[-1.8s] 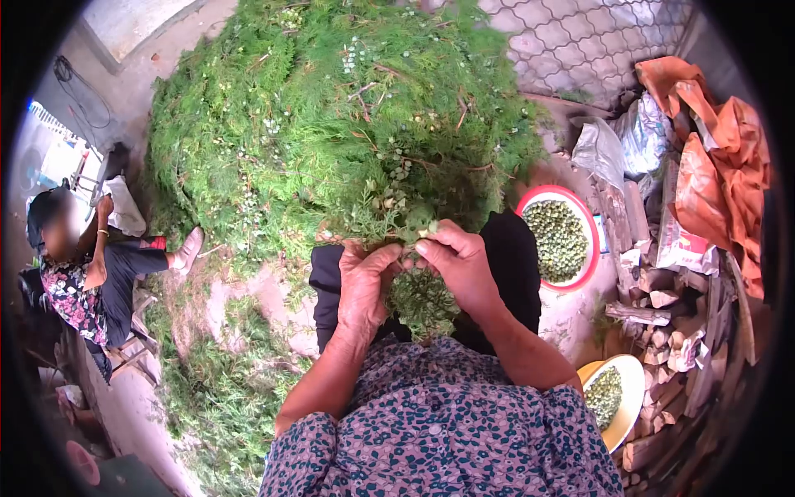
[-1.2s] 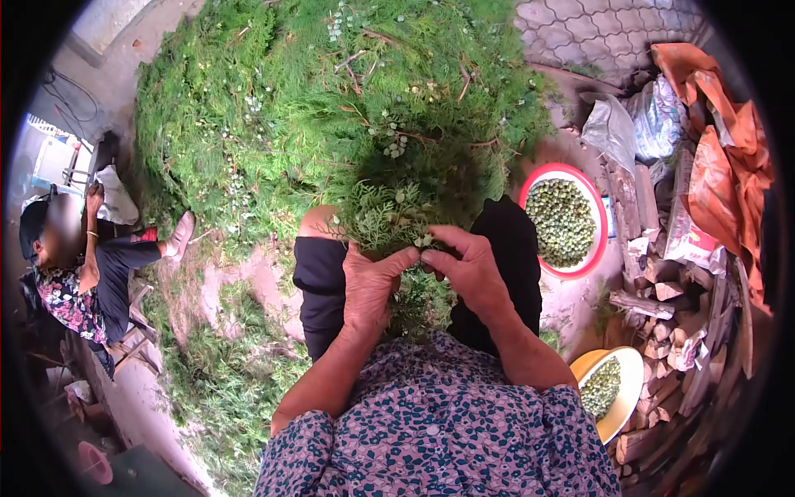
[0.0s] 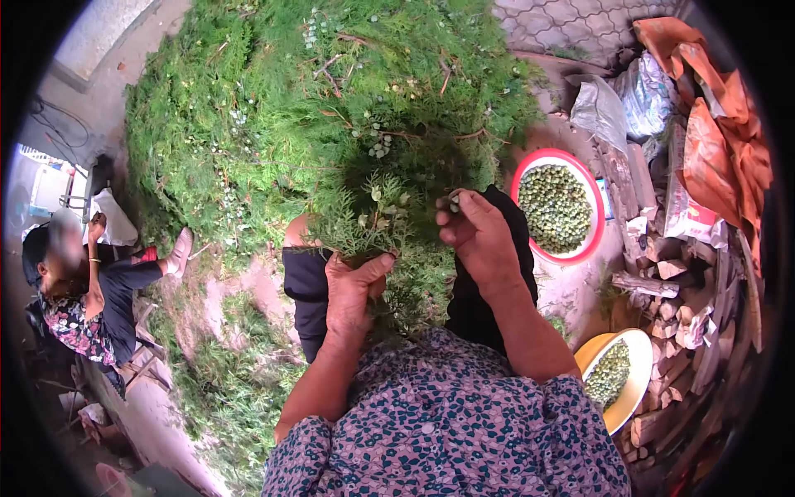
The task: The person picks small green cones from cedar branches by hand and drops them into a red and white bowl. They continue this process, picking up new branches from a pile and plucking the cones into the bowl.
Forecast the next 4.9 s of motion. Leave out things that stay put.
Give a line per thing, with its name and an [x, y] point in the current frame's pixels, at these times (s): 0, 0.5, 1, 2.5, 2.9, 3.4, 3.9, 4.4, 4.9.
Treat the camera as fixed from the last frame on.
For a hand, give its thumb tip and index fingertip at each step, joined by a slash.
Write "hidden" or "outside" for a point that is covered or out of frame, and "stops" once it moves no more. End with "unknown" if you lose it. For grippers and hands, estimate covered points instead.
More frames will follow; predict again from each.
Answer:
handful of small green cones: [452, 204] [443, 207] [432, 211] [424, 224] [425, 225] [427, 234] [428, 243] [435, 213] [447, 195]
left hand: [391, 258]/[377, 243] [382, 242]/[378, 244] [375, 243]/[368, 250] [386, 248]/[376, 241] [392, 250]/[379, 242] [390, 243]/[381, 243] [378, 243]/[368, 242] [387, 242]/[378, 247] [381, 246]/[370, 244]
right hand: [464, 196]/[454, 195] [426, 219]/[419, 210] [443, 198]/[428, 202] [430, 217]/[421, 214] [416, 233]/[409, 215] [418, 228]/[409, 221] [431, 248]/[420, 245] [443, 210]/[434, 204] [450, 183]/[441, 194]

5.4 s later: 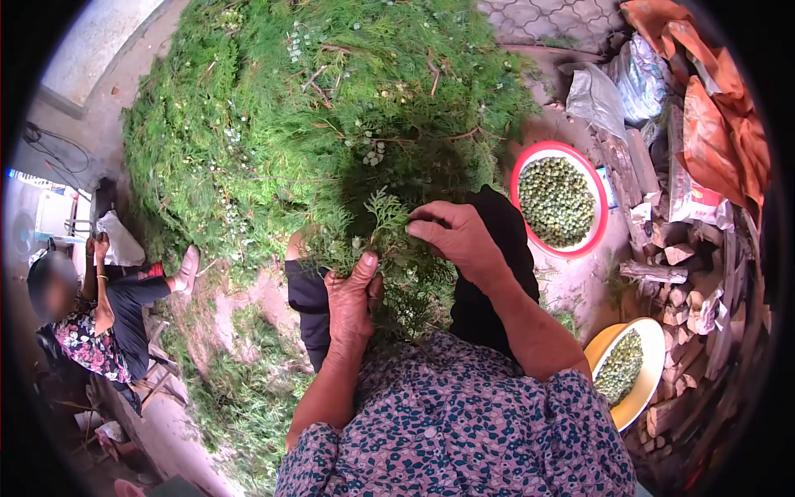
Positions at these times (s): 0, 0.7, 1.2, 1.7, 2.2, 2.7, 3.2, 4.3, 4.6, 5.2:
green cedar branch with cones: [380, 246] [374, 242] [384, 188] [346, 87] [362, 88] [369, 91] [362, 87] [359, 92] [350, 90] [372, 97]
handful of small green cones: [440, 198] [446, 195] [441, 126] [432, 58] hidden hidden hidden [394, 92] [416, 89] hidden
left hand: [373, 252]/[364, 259] [369, 255]/[362, 255] [380, 200]/[379, 196] [339, 94]/[337, 99] [357, 93]/[353, 97] [365, 95]/[358, 98] [361, 92]/[357, 98] [355, 94]/[353, 104] [331, 95]/[335, 102] [356, 96]/[360, 104]
right hand: [414, 229]/[414, 226] [451, 184]/[446, 177] [427, 172]/[416, 159] [430, 31]/[424, 31] [388, 84]/[387, 67] [424, 58]/[424, 59] [379, 91]/[386, 80] [377, 96]/[385, 85] [405, 70]/[403, 75] [403, 85]/[397, 83]

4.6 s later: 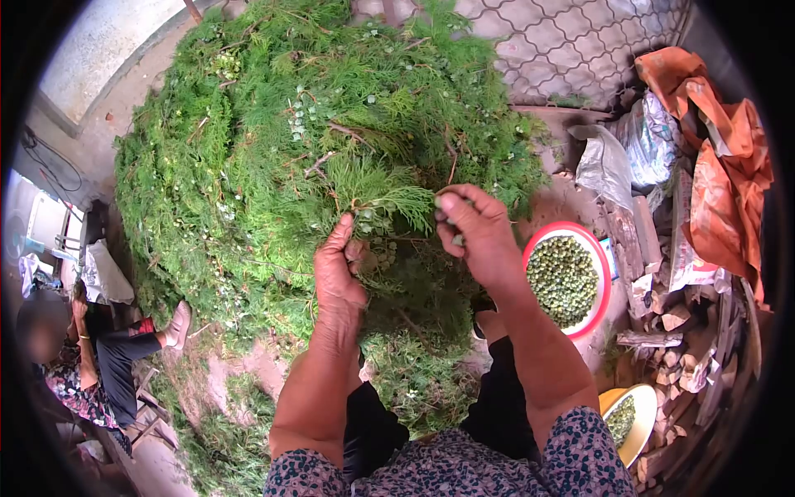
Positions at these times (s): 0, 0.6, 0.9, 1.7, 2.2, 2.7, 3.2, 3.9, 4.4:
green cedar branch with cones: [370, 217] [395, 224] [402, 227] [396, 228] [407, 229] [406, 231] [411, 259] [424, 256] [441, 253]
handful of small green cones: [452, 231] hidden hidden hidden hidden hidden [561, 227] hidden hidden
left hand: [345, 216]/[349, 223] [376, 222]/[379, 229] [387, 226]/[388, 237] [378, 221]/[382, 231] [400, 232]/[386, 240] [389, 228]/[389, 244] [387, 232]/[379, 252] [399, 237]/[395, 219] [416, 246]/[413, 228]
right hand: [442, 204]/[437, 209] [433, 214]/[427, 209] [437, 214]/[433, 205] [439, 213]/[426, 212] [453, 209]/[450, 200] [448, 211]/[435, 197] [555, 204]/[553, 203] [616, 270]/[614, 263] [509, 216]/[507, 204]

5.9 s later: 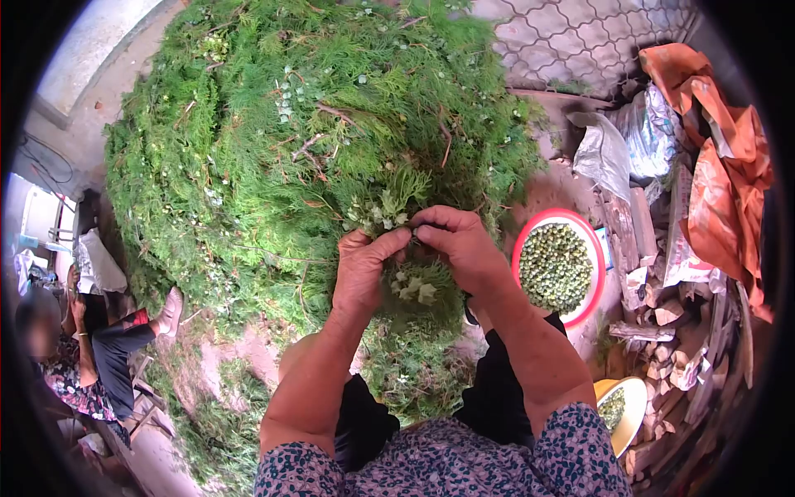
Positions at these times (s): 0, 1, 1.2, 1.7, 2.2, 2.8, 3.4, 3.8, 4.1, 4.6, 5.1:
green cedar branch with cones: [400, 242] [380, 224] [376, 222] [388, 220] [389, 217] [384, 217] [381, 218] [383, 223] [384, 222] [390, 222] [390, 224]
handful of small green cones: hidden hidden hidden hidden [412, 192] [409, 196] [402, 206] [406, 200] stops
left hand: [404, 233]/[401, 229] [380, 218]/[378, 211] [380, 216]/[380, 211] [402, 225]/[397, 223] [391, 219]/[391, 216] [379, 211]/[379, 213] [382, 213]/[365, 213] [383, 214]/[382, 223] [386, 222]/[383, 235] [388, 217]/[390, 227] [390, 217]/[391, 223]
right hand: [419, 232]/[413, 228] [394, 218]/[392, 206] [399, 213]/[393, 207] [410, 205]/[408, 194] [420, 191]/[412, 182] [410, 201]/[404, 189] [404, 208]/[400, 197] [396, 211]/[396, 200] [395, 212]/[399, 194] [407, 204]/[399, 194] [399, 207]/[399, 192]

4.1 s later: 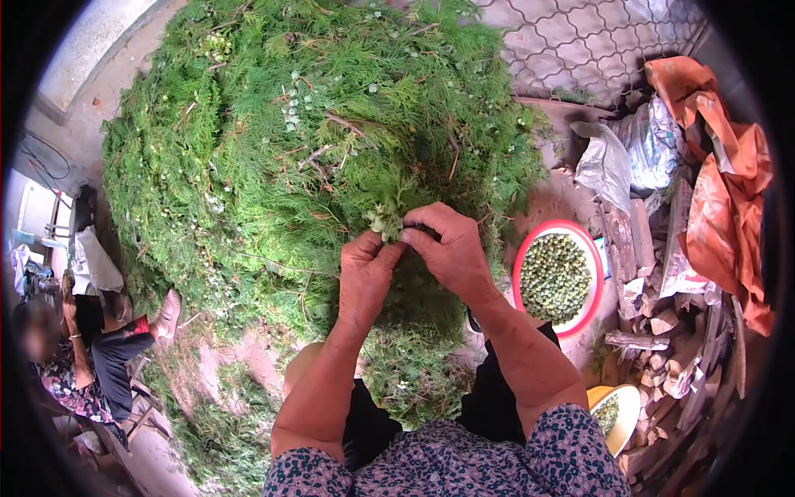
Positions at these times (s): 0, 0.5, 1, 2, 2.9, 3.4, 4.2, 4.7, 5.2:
green cedar branch with cones: [397, 244] [405, 244] [404, 246] [406, 248] [407, 246] [409, 253] stops
handful of small green cones: [422, 223] [424, 222] [426, 224] [428, 230] [449, 225] [440, 228] [439, 234] [438, 238] [443, 234]
left hand: [399, 244]/[396, 257] [402, 238]/[403, 249] [403, 239]/[404, 244] [403, 248]/[400, 257] [398, 236]/[402, 232] [405, 243]/[406, 240] [401, 257]/[399, 229] [406, 257]/[403, 232] [402, 254]/[396, 234]
right hand: [410, 235]/[413, 217] [424, 229]/[415, 217] [413, 229]/[413, 213] [413, 238]/[414, 216] [461, 202]/[449, 204] [415, 238]/[418, 213] [430, 227]/[431, 225] [436, 224]/[429, 229] [424, 244]/[417, 232]

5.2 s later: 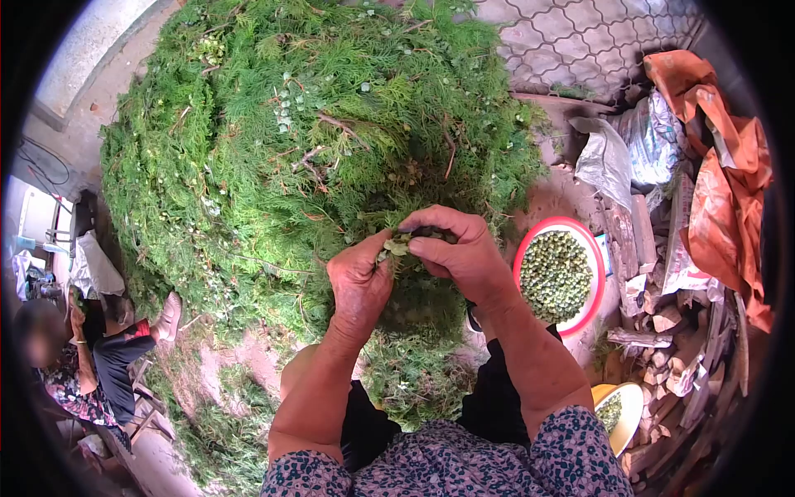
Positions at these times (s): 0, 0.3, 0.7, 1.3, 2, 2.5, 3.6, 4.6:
green cedar branch with cones: [400, 255] [400, 255] [400, 257] [407, 261] [429, 262] [433, 276] [440, 270] [466, 302]
left hand: [395, 255]/[388, 235] [390, 261]/[392, 236] [387, 260]/[387, 231] [390, 260]/[398, 238] [415, 262]/[419, 239] [427, 262]/[422, 254] [438, 267]/[431, 261] [479, 318]/[468, 300]
right hand: [415, 246]/[408, 233] [438, 217]/[427, 224] [418, 244]/[411, 233] [427, 237]/[418, 241] [610, 247]/[605, 244] [589, 282]/[606, 282] [458, 266]/[456, 263] [606, 277]/[599, 271]

